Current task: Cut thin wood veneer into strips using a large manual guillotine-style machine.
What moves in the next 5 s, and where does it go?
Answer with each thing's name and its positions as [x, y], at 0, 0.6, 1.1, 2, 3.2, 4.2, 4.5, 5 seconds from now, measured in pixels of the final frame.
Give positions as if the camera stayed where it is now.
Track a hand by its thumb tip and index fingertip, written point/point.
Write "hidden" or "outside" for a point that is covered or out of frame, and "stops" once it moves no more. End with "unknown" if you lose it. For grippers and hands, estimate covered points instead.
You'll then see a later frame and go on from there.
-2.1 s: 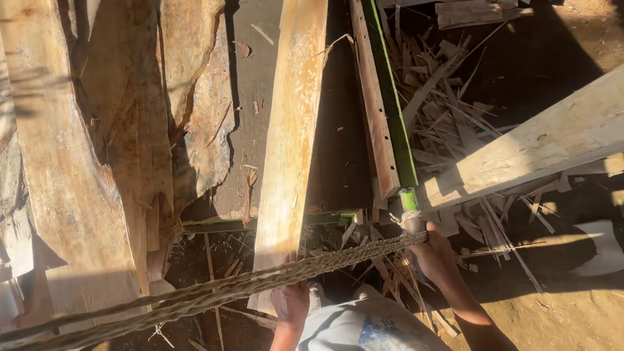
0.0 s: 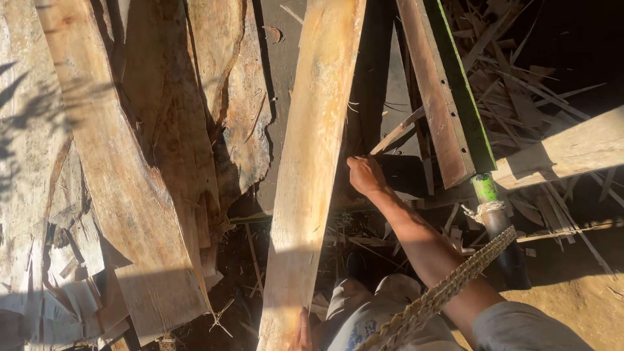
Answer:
long narrow veneer sheet with orange stain: [312, 166] [314, 139] [336, 111] [373, 116] [373, 119] [367, 115] [379, 98] [381, 105]
green guillotine blade arm with handle: [453, 112] [453, 112] [453, 112] [445, 99] [433, 102] [424, 103] [433, 101] [427, 114]
left hand: [311, 337]/[305, 317] [297, 284]/[290, 264] [343, 241]/[340, 236] [381, 267]/[370, 246] [378, 242]/[368, 223] [374, 219]/[360, 202] [380, 187]/[365, 171] [380, 192]/[360, 176]
right hand: [354, 167]/[356, 170] [401, 280]/[409, 271] [401, 241]/[403, 227] [491, 247]/[468, 234] [480, 264]/[481, 244] [477, 262]/[486, 249] [476, 262]/[489, 245] [440, 254]/[453, 242]

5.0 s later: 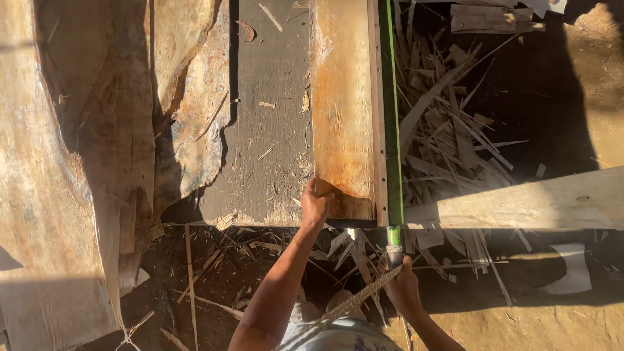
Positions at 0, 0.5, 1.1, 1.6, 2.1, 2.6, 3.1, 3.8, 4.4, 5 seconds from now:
long narrow veneer sheet with orange stain: [342, 107] [314, 117] [318, 111] [316, 130] [311, 149] [286, 117] [13, 254] outside outside hidden
tapered tan veneer sheet with split end: [47, 175] [47, 175] [47, 175] [47, 175] [47, 175] [47, 175] [47, 175] [60, 180] [109, 177] [171, 123]
left hand: [332, 196]/[314, 177] [300, 246]/[294, 229] [304, 211]/[307, 204] [337, 235]/[308, 219] [310, 226]/[305, 216] [312, 322]/[304, 302] outside outside outside/[81, 341] [185, 317]/[186, 300]
right hand: [382, 265]/[396, 252] [397, 270]/[409, 264] [349, 304]/[369, 263] [338, 319]/[336, 302] [353, 329]/[351, 324] [363, 311]/[357, 298] outside [116, 333]/[116, 325] [142, 328]/[150, 305] [232, 316]/[230, 291]

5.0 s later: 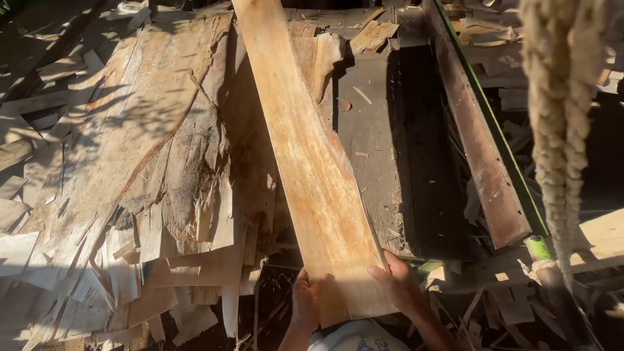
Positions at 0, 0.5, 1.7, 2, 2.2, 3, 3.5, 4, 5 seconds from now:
tapered tan veneer sheet with split end: [307, 161] [418, 181] [431, 185] [447, 196] [451, 199] [443, 174] [442, 183] [449, 190] [439, 150]
green guillotine blade arm with handle: [480, 141] [480, 141] [506, 144] [509, 157] [514, 159] [498, 161] [497, 174] [510, 181] [497, 152]
left hand: [325, 275]/[324, 265] [425, 296]/[419, 281] [427, 314]/[424, 307] [447, 297]/[440, 280] [449, 297]/[442, 281] [426, 246]/[424, 224] [433, 242]/[420, 226] [437, 238]/[421, 220] [434, 220]/[426, 215]
right hand: [371, 269]/[366, 257] [477, 285]/[463, 287] [540, 283]/[533, 267] [536, 293]/[536, 276] [538, 293]/[539, 276] [514, 293]/[528, 281] [515, 306]/[535, 290] [524, 302]/[542, 289] [514, 284]/[529, 273]

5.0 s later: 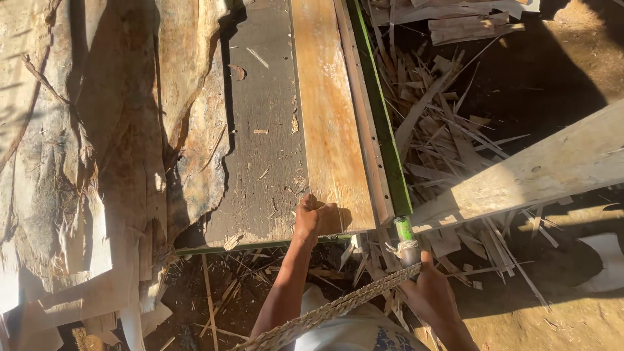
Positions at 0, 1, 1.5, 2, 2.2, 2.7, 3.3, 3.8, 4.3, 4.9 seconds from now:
tapered tan veneer sheet with split end: [331, 117] [316, 181] [303, 203] [76, 254] outside outside stops
wide pale veneer sheet with curved bark edge: [19, 78] [19, 78] [19, 78] [19, 78] [19, 78] [19, 78] [19, 78] outside outside outside
green guillotine blade arm with handle: [375, 127] [390, 139] [394, 102] stops
left hand: [330, 204]/[323, 198] [294, 239]/[298, 236] [306, 252]/[303, 232] [99, 337]/[97, 322] outside outside [11, 318]/[16, 309] outside/[3, 280] outside outside
right hand: [400, 275]/[419, 256] [413, 288]/[414, 278] [330, 342]/[330, 317] [277, 312]/[266, 297] [150, 324]/[142, 303] outside [214, 315]/[212, 300] [106, 326]/[112, 313] outside outside

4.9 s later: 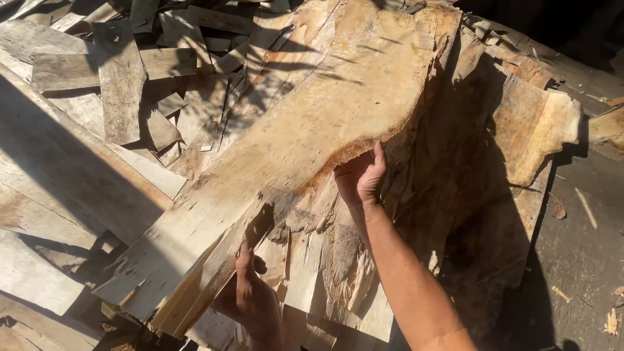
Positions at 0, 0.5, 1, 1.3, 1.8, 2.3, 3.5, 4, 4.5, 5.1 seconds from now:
wide pale veneer sheet with curved bark edge: [307, 132] [370, 183] outside outside outside outside outside outside outside outside
left hand: [247, 251]/[257, 263] [326, 340]/[352, 331] outside outside outside outside outside outside outside outside
right hand: [371, 145]/[356, 145] [384, 179]/[396, 183] outside outside outside outside outside outside outside outside

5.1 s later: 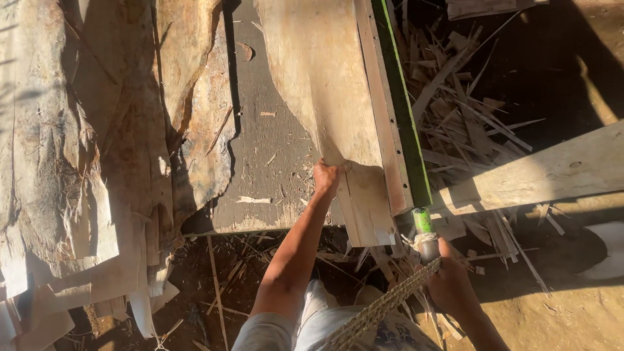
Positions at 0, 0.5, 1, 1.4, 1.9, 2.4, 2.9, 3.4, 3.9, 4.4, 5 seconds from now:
wide pale veneer sheet with curved bark edge: [327, 98] [326, 117] [312, 105] [318, 134] [319, 139] [301, 111] [302, 86] [290, 86] [287, 94] [282, 66] [289, 113]
green guillotine blade arm with handle: [392, 117] [385, 133] [372, 124] [393, 145] [369, 60] stops
long thin veneer offcut strip: hidden hidden hidden [368, 176] [375, 170] [362, 149] [370, 155] [359, 153] hidden hidden hidden
left hand: [345, 166]/[338, 157] [336, 167]/[333, 159] [328, 177]/[318, 168] [315, 188]/[310, 181] [328, 192]/[320, 191] [321, 190]/[309, 189] [317, 177]/[299, 168] [349, 196]/[322, 162] [340, 177]/[316, 150] [293, 141]/[293, 119] [270, 185]/[268, 172]
right hand: [417, 264]/[428, 243] [400, 273]/[412, 258] [392, 265]/[406, 252] [403, 252]/[415, 247] [375, 226]/[370, 230] [363, 223]/[363, 222] [392, 260]/[389, 265] [366, 248]/[367, 246] [327, 243]/[328, 237] [329, 215]/[323, 197] [328, 236]/[328, 221]

